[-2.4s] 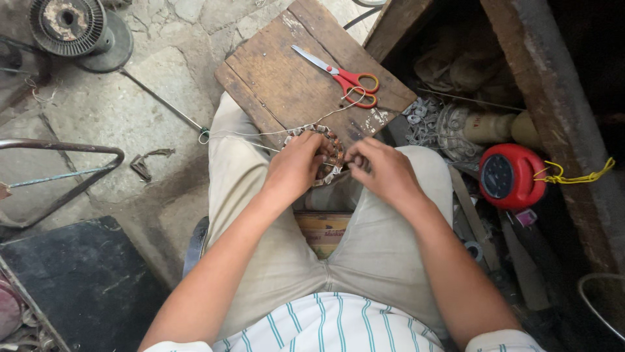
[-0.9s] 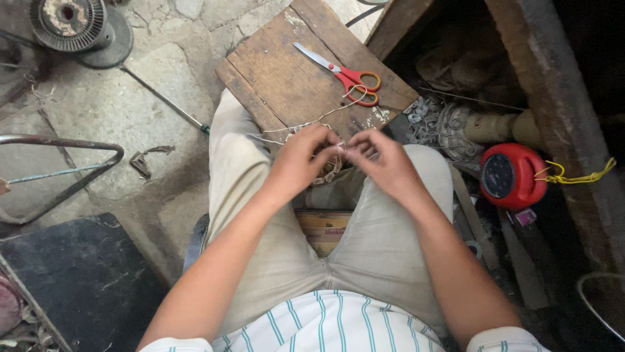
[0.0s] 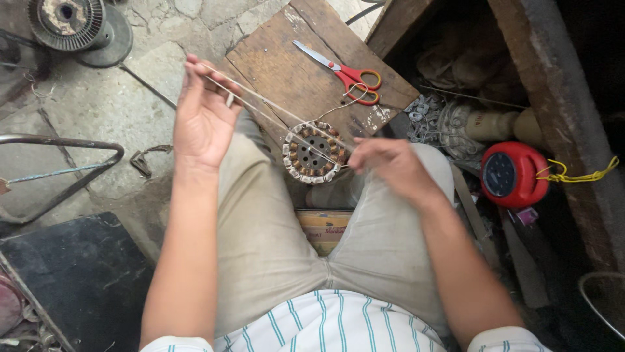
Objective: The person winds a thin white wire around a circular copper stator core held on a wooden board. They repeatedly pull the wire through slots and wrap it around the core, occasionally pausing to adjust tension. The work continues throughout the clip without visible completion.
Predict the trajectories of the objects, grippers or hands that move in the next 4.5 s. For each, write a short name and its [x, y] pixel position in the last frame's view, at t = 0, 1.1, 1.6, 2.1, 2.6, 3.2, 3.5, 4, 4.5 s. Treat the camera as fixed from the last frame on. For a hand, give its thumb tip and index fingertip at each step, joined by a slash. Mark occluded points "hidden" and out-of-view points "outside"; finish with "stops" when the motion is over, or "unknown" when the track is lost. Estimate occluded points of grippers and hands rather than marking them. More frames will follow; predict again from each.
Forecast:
thin white string: [264, 101] [207, 116] [249, 76] [242, 78] [238, 81] [239, 79] [277, 108] [303, 111] [271, 90]
left hand: [188, 70]/[192, 62] [116, 61]/[106, 59] [203, 102]/[177, 91] [342, 173]/[343, 162] [334, 160]/[335, 147] [332, 127]/[330, 129] [351, 172]/[337, 158] [282, 90]/[292, 93] [178, 70]/[194, 75]
right hand: [365, 155]/[354, 168] [428, 133]/[413, 133] [350, 171]/[354, 165] [358, 144]/[361, 139] [350, 164]/[350, 155] [347, 168]/[349, 158] [368, 149]/[371, 145] [355, 155]/[356, 154] [513, 134]/[472, 156]

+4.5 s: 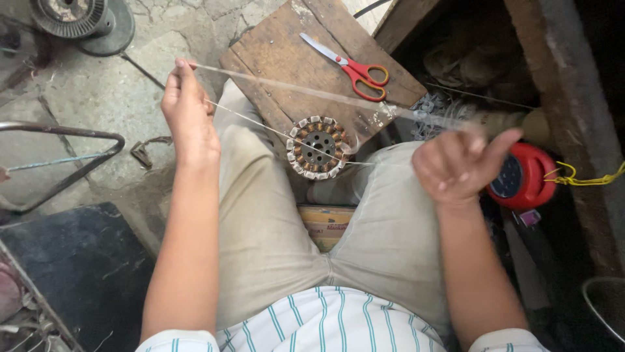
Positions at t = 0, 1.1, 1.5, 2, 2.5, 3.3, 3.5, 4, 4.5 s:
thin white string: [273, 83] [261, 97] [260, 87] [263, 86] [265, 85] [258, 83] [338, 117] [296, 94] [286, 82]
left hand: [178, 62]/[195, 67] [197, 61]/[213, 76] [230, 75]/[180, 46] [328, 155]/[337, 131] [334, 152]/[333, 144] [329, 116]/[331, 115] [297, 95]/[317, 99] [210, 59]/[217, 57] [187, 69]/[168, 52]
right hand: [519, 132]/[477, 154] [357, 165]/[368, 184] [352, 163]/[355, 155] [344, 150]/[348, 146] [350, 168]/[349, 156] [344, 170]/[352, 166] [441, 137]/[406, 170] [486, 131]/[441, 164] [488, 114]/[459, 127]

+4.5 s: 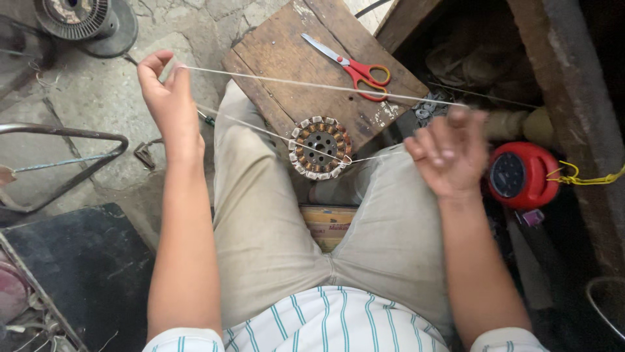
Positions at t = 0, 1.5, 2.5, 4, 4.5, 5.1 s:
thin white string: [283, 82] [227, 85] [283, 96] [252, 82] [270, 118] [321, 109]
left hand: [185, 70]/[166, 54] [188, 65]/[200, 69] [336, 163]/[348, 150] [154, 63]/[172, 47] [215, 75]/[166, 69] [270, 90]/[279, 84]
right hand: [484, 112]/[456, 125] [420, 111]/[415, 93] [358, 145]/[360, 137] [352, 165]/[342, 171] [369, 139]/[360, 149] [395, 132]/[391, 159]

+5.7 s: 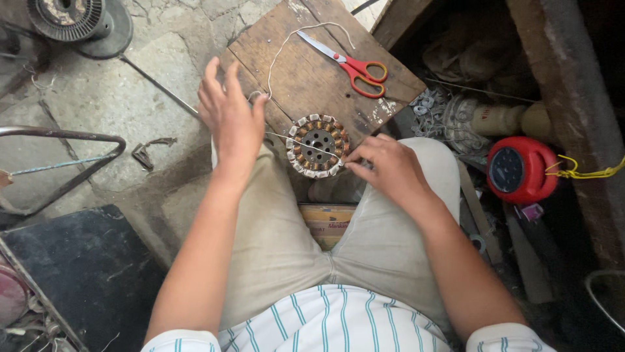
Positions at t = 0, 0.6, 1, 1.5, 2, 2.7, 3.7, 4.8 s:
thin white string: [266, 96] [267, 95] [268, 96] [267, 97] [280, 89] [329, 115] [267, 113] [267, 85]
left hand: [265, 96]/[235, 63] [342, 169]/[343, 156] [346, 152]/[336, 149] [354, 150]/[351, 154] [208, 58]/[218, 59] [296, 101]/[302, 99] [254, 76]/[253, 81] [342, 158]/[341, 151]
right hand: [352, 166]/[354, 160] [354, 146]/[355, 138] [348, 172]/[351, 161] [376, 134]/[362, 137] [411, 150]/[389, 171] [392, 133]/[377, 150] [385, 136]/[376, 134] [352, 170]/[352, 156]

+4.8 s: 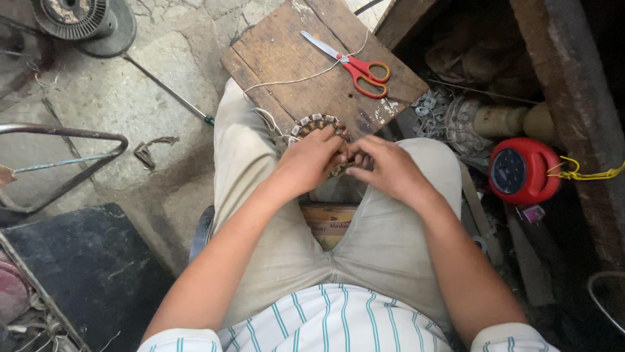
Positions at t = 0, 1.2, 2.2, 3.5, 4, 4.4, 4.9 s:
thin white string: [266, 85] [301, 89] [327, 133] [343, 134] [292, 109] [273, 101] [266, 98]
left hand: [341, 158]/[340, 151] [200, 55]/[242, 64] [301, 105]/[300, 104] [309, 107]/[300, 79] [268, 86]/[262, 94] [277, 91]/[253, 65] [333, 162]/[335, 147]
right hand: [351, 171]/[351, 156] [440, 141]/[394, 167] [409, 121]/[375, 151] [385, 123]/[361, 151] [359, 150]/[360, 166] [356, 159]/[356, 150] [346, 153]/[349, 147]

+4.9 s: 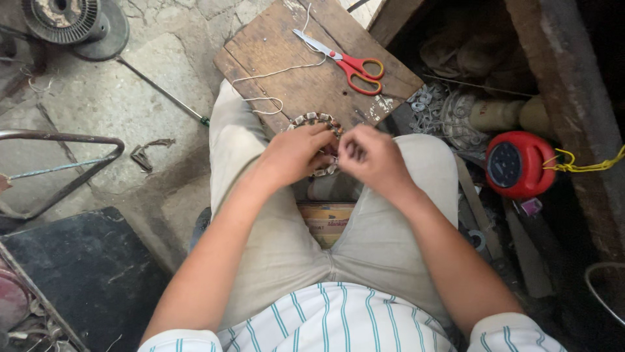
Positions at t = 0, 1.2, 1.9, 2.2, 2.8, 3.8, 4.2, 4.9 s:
thin white string: [262, 99] [261, 98] [310, 128] [293, 108] [300, 142] [229, 101] [197, 86] [243, 91]
left hand: [330, 161]/[332, 147] [338, 159]/[336, 151] [294, 105]/[286, 94] [217, 62]/[236, 73] [245, 115]/[230, 95] [159, 81]/[171, 85] [158, 88]/[146, 80] [268, 134]/[265, 126]
right hand: [343, 152]/[346, 147] [347, 178]/[355, 157] [386, 132]/[353, 167] [491, 126]/[432, 159] [363, 141]/[357, 153] [391, 138]/[380, 134] [355, 169]/[356, 136] [351, 200]/[350, 180]

